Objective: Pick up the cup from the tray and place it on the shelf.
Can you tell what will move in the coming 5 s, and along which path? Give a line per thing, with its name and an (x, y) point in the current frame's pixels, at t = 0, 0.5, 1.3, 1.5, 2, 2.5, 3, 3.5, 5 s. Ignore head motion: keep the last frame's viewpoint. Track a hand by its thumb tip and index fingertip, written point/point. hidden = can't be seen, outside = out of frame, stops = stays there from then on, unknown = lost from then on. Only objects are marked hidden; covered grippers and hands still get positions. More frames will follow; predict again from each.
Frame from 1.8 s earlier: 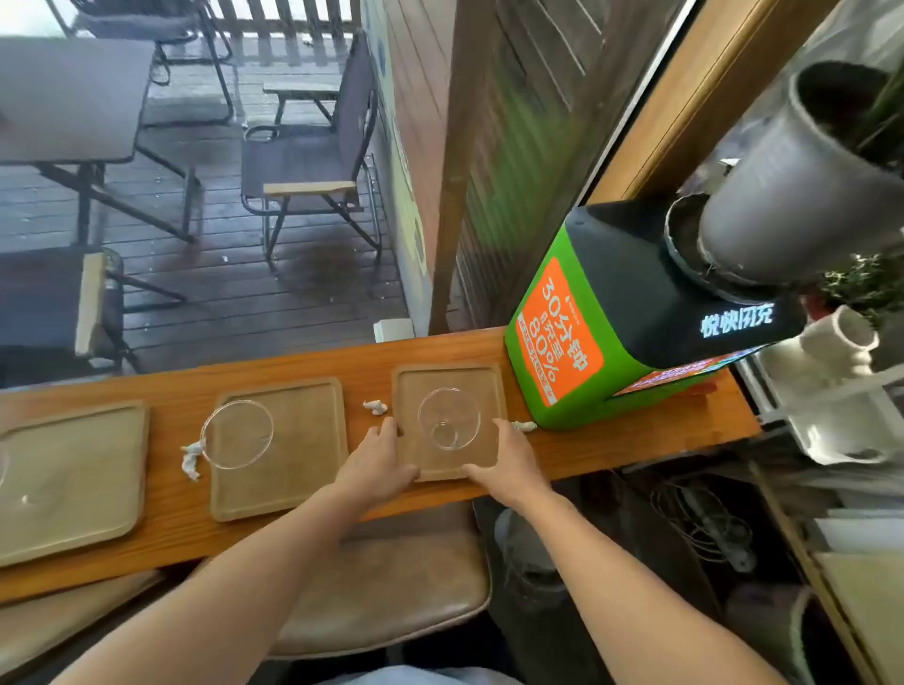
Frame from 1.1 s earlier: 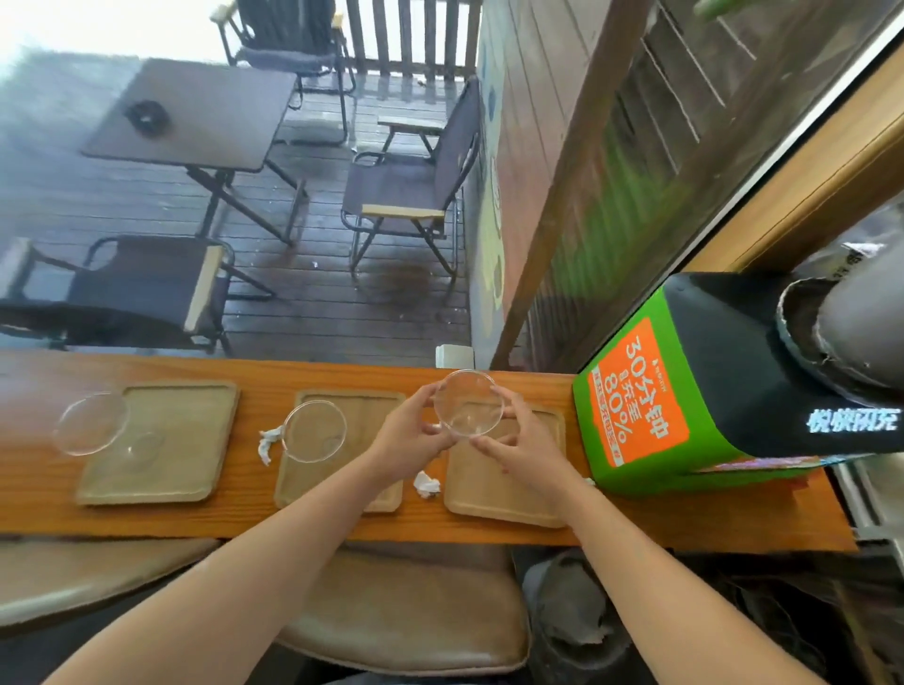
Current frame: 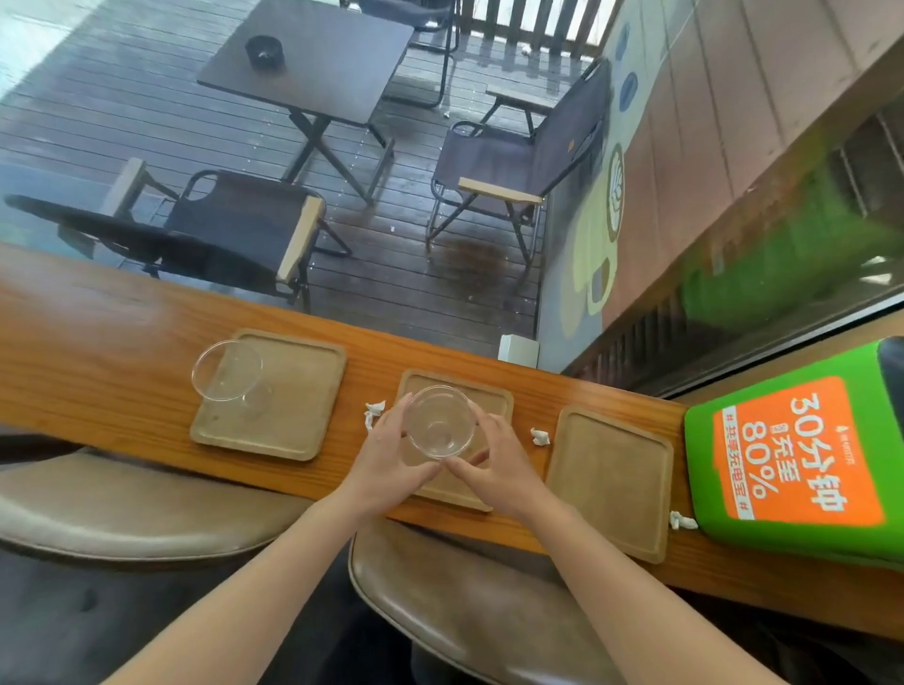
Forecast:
clear plastic cup: (439, 422) (436, 425) (439, 424) (439, 424) (439, 424) (439, 424) (439, 424) (439, 424) (545, 404)
clear plastic cup: (439, 432) (439, 432) (439, 432) (439, 432) (439, 432) (439, 432) (439, 432) (439, 432) (543, 412)
clear plastic cup: (234, 377) (234, 377) (234, 377) (234, 377) (234, 377) (246, 362) (413, 328) (446, 411) (548, 401)
left hand: (449, 461)/(422, 392) (442, 458)/(419, 397) (337, 423)/(328, 409) (258, 413)/(247, 404) (198, 413)/(187, 373) (243, 393)/(241, 341) (406, 370)/(400, 310) (440, 446)/(442, 381) (539, 459)/(536, 390)
right hand: (440, 455)/(464, 396) (426, 458)/(457, 407) (423, 393)/(428, 364) (315, 389)/(326, 367) (268, 411)/(293, 352) (236, 389)/(271, 341) (393, 363)/(428, 312) (438, 441)/(472, 383) (522, 443)/(548, 402)

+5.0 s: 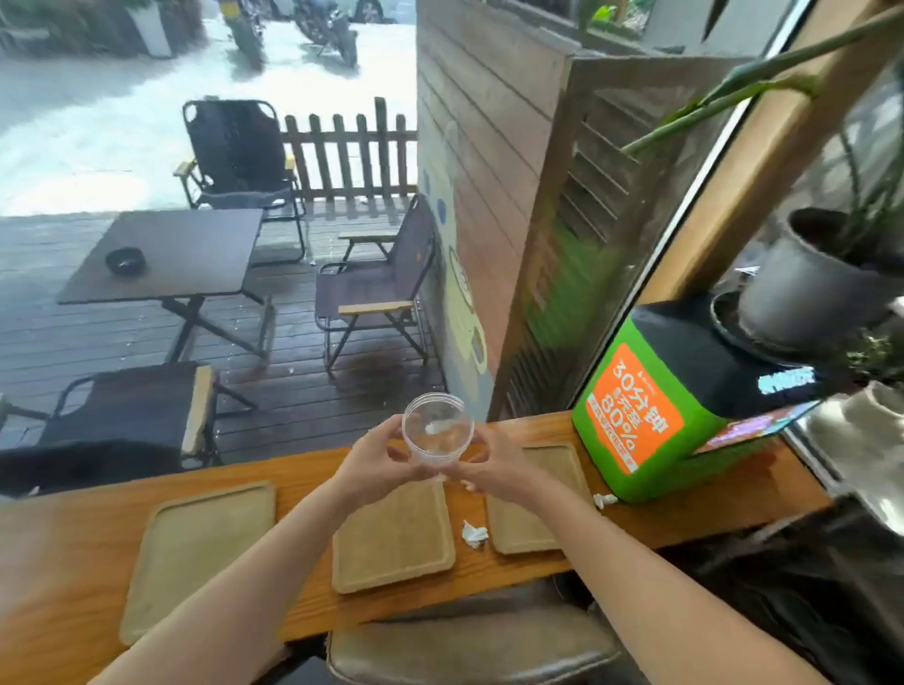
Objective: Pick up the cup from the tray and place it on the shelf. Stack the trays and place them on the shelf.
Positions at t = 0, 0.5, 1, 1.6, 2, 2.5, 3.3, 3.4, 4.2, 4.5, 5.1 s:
clear plastic cup: (438, 432) (682, 549) outside outside outside outside outside outside outside outside hidden
clear plastic cup: (438, 438) (676, 562) outside outside outside outside outside outside outside outside hidden
clear plastic cup: (438, 428) (689, 539) outside outside outside outside outside outside outside outside hidden
left hand: (445, 471)/(431, 426) (681, 618)/(674, 538) outside outside outside outside outside outside/(900, 473) outside/(896, 622) outside (654, 581)/(641, 575)
right hand: (428, 464)/(444, 433) (682, 589)/(708, 550) outside outside outside outside outside outside outside (872, 678)/(853, 666) (677, 573)/(668, 571)

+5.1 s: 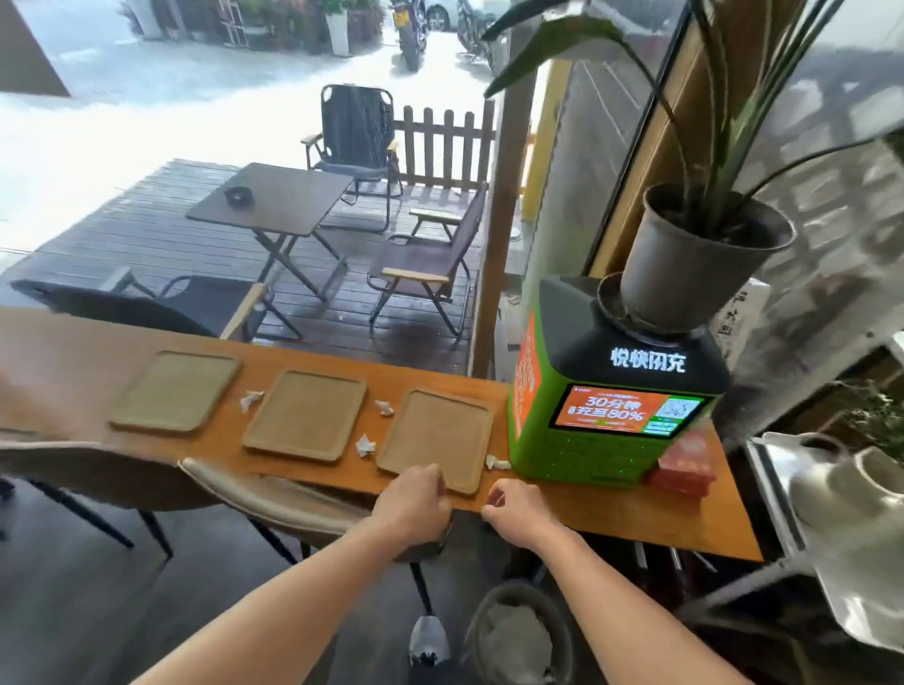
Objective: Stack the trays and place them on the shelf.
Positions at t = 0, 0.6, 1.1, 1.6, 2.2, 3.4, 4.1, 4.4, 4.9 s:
square wooden tray: (436, 439) (436, 439) (435, 440) (358, 399) (310, 411) stops
square wooden tray: (175, 391) (175, 391) (175, 391) (175, 391) (175, 391) (175, 391) (175, 391) (176, 391) (204, 380)
left hand: (444, 495)/(442, 491) (399, 436)/(388, 428) (390, 428)/(383, 432) (306, 400)/(306, 397) (258, 407)/(261, 404) (254, 415)/(259, 402) (133, 369)/(121, 368) (141, 374)/(132, 384) (177, 358)/(172, 368)
right hand: (483, 508)/(484, 509) (458, 467)/(470, 474) (466, 468)/(469, 473) (391, 416)/(402, 415) (333, 439)/(342, 436) (341, 428)/(354, 430) (196, 384)/(228, 380) (200, 391)/(232, 396) (238, 377)/(254, 385)

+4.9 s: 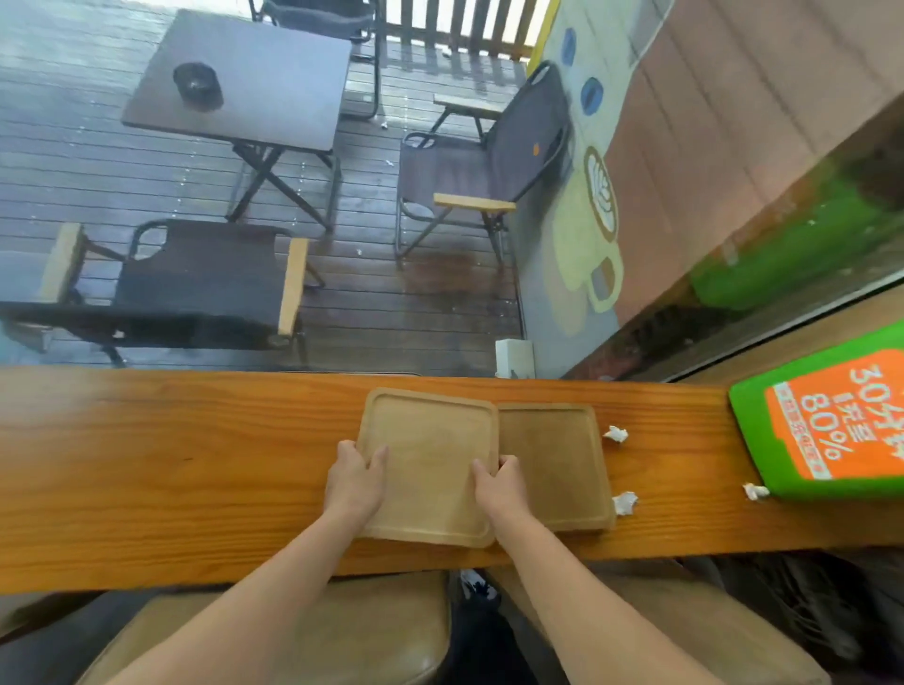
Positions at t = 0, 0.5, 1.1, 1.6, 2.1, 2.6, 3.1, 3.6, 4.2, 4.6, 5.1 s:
square wooden tray: (554, 466) (554, 466) (554, 466) (551, 469) (561, 473) (683, 510) outside outside outside outside outside
square wooden tray: (554, 472) hidden hidden (553, 474) (562, 478) (681, 516) outside outside outside outside outside
square wooden tray: (428, 466) (556, 469) (556, 466) (550, 464) (560, 468) (687, 505) outside outside outside outside outside
left hand: (380, 442)/(365, 451) (515, 453)/(494, 456) (519, 458)/(484, 451) (526, 454)/(488, 473) (543, 453)/(496, 458) (676, 474)/(618, 460) outside outside outside outside outside
right hand: (478, 458)/(491, 459) (599, 456)/(607, 455) (592, 458)/(602, 454) (580, 450)/(600, 454) (593, 460)/(601, 461) (741, 519)/(734, 519) outside outside outside outside outside

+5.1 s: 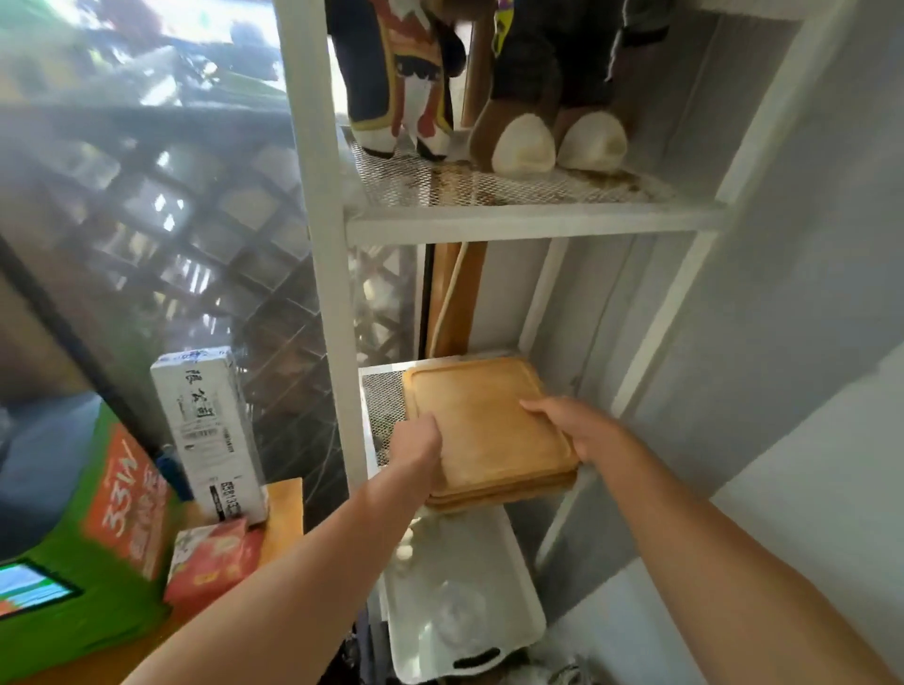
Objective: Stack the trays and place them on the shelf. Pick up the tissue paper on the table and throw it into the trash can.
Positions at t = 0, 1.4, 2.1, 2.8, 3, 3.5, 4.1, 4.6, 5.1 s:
square wooden tray: (487, 432) (475, 417) stops
square wooden tray: (487, 439) (477, 424) stops
square wooden tray: (487, 424) (473, 410) stops
left hand: (425, 417)/(429, 435) (449, 452)/(413, 423) outside outside outside outside outside outside outside
right hand: (513, 401)/(520, 413) (515, 423)/(520, 426) outside outside outside outside outside outside outside

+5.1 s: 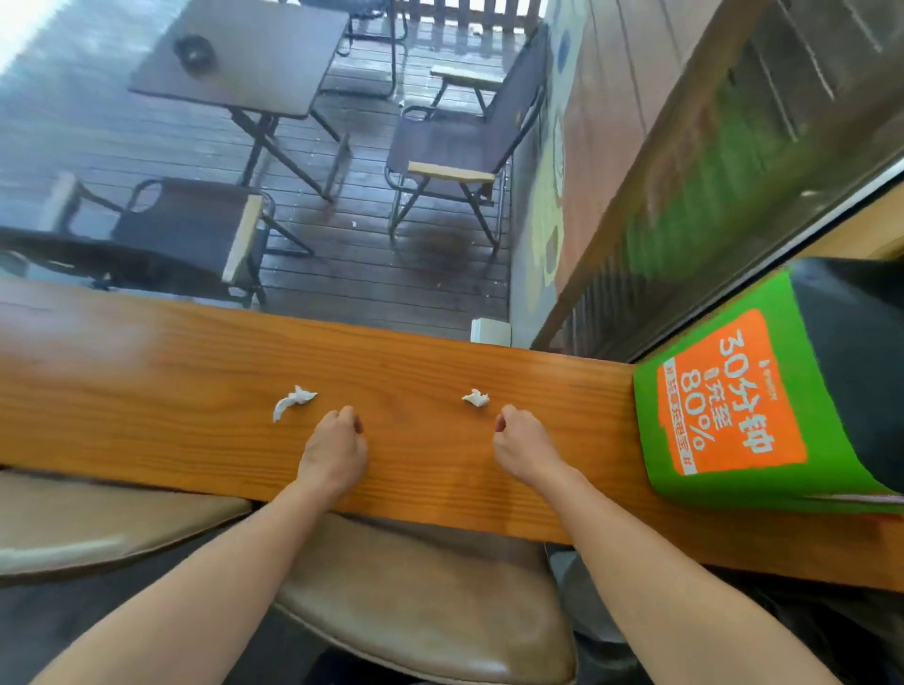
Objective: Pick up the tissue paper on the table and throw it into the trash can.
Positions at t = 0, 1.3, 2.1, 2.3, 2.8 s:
long twisted white tissue: (292, 401) (342, 397) hidden hidden hidden
small crumpled white tissue: (476, 398) (471, 421) (507, 446) (557, 492) hidden
left hand: (357, 430)/(360, 429) (346, 393)/(331, 396) (434, 422)/(430, 424) (522, 469)/(498, 455) (676, 666)/(672, 647)
right hand: (503, 431)/(497, 430) (471, 417)/(473, 417) (500, 446)/(493, 449) (535, 485)/(542, 492) outside

